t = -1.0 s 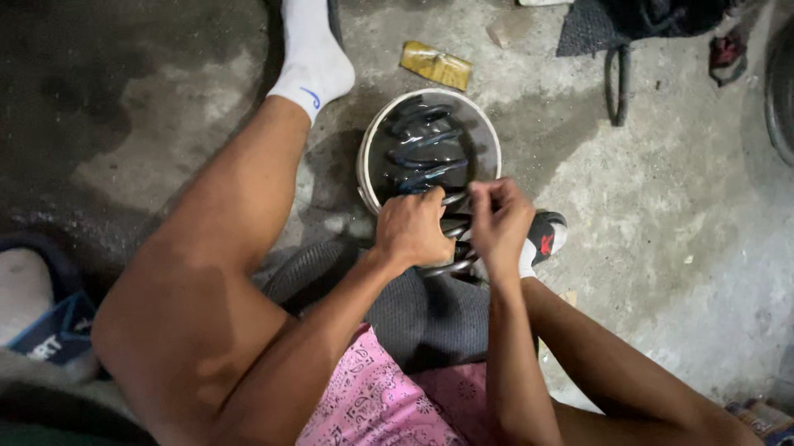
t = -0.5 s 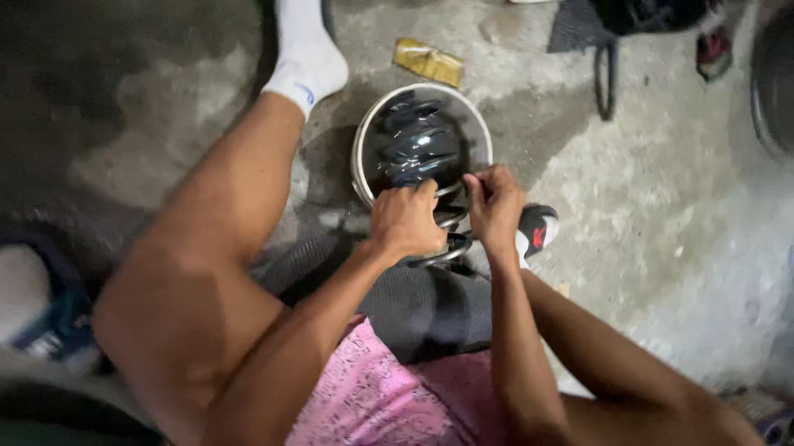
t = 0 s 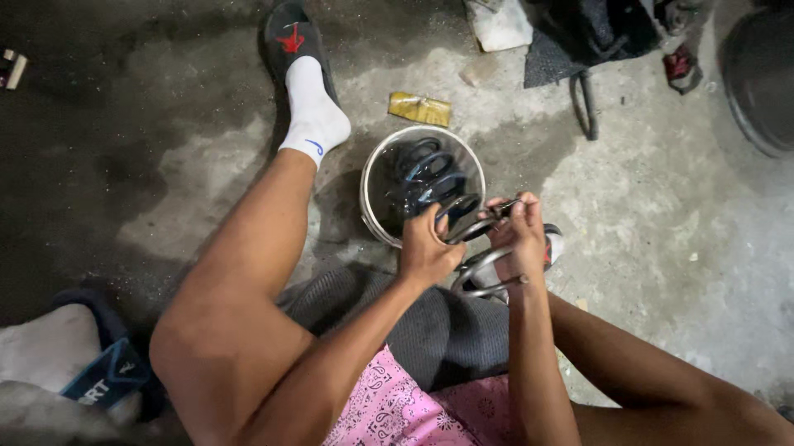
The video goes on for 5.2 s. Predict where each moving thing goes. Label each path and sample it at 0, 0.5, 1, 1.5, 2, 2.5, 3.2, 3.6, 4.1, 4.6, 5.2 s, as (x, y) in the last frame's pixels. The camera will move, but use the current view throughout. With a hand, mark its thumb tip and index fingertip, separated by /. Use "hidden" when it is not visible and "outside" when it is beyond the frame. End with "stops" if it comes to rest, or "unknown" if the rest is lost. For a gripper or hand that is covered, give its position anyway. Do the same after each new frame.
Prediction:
metal coil spring: (459, 217) (491, 214) (460, 205) (449, 172) (441, 185) (444, 157) (416, 156) (408, 164) (406, 163) (410, 161) (401, 162)
small dark piece of sandpaper: (506, 207) (510, 171) (499, 147) (489, 126) (467, 133) (482, 80) (477, 139) (475, 162) (449, 166) (463, 156) hidden
left hand: (458, 239)/(445, 228) (519, 253)/(483, 230) (467, 224)/(451, 211) (463, 194)/(448, 195) (442, 226)/(402, 137) (451, 163)/(422, 180) (421, 123)/(409, 152) (402, 135)/(397, 163) (399, 137)/(400, 156) (409, 132)/(405, 156) (386, 122)/(384, 148)
right hand: (518, 203)/(518, 201) (507, 160)/(499, 157) (452, 152)/(443, 135) (486, 111)/(487, 111) (464, 114)/(466, 115) (482, 49)/(481, 62) (454, 224)/(459, 217) (470, 160)/(469, 154) (442, 172)/(443, 158) (463, 163)/(460, 149) (453, 185)/(453, 172)

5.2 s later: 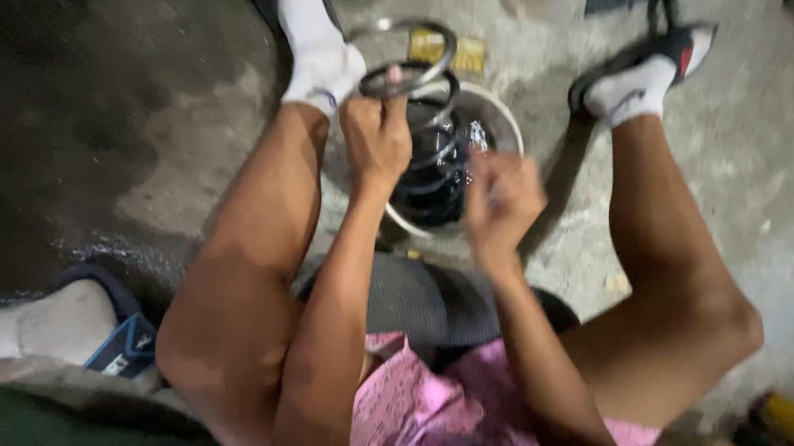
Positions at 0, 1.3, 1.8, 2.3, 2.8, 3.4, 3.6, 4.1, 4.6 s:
small dark piece of sandpaper: hidden hidden hidden (477, 107) (481, 127) (485, 152) (485, 147) (485, 135) (486, 122)
left hand: (399, 74)/(399, 104) (401, 58)/(412, 108) (402, 56)/(406, 106) (402, 70)/(396, 118) (407, 73)/(404, 115) (408, 89)/(402, 124) (423, 106)/(408, 138) (402, 95)/(402, 133) (414, 86)/(405, 134)
right hand: (482, 155)/(483, 139) (479, 155)/(463, 116) (478, 133)/(461, 103) (475, 109)/(464, 101) (478, 114)/(462, 97) (499, 157)/(492, 144) (483, 165)/(488, 171) (487, 197)/(485, 196) (490, 139)/(483, 121)

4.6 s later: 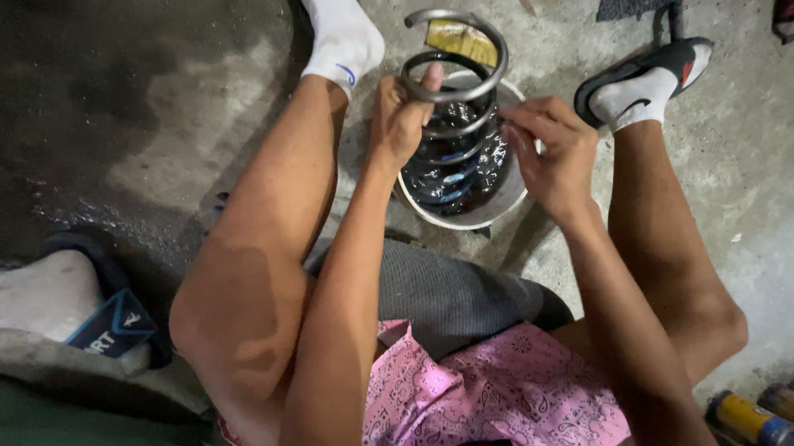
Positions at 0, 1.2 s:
small dark piece of sandpaper: (502, 114) (523, 146)
left hand: (436, 71)/(420, 120) (444, 58)/(430, 106)
right hand: (505, 131)/(501, 113) (534, 149)/(528, 145)

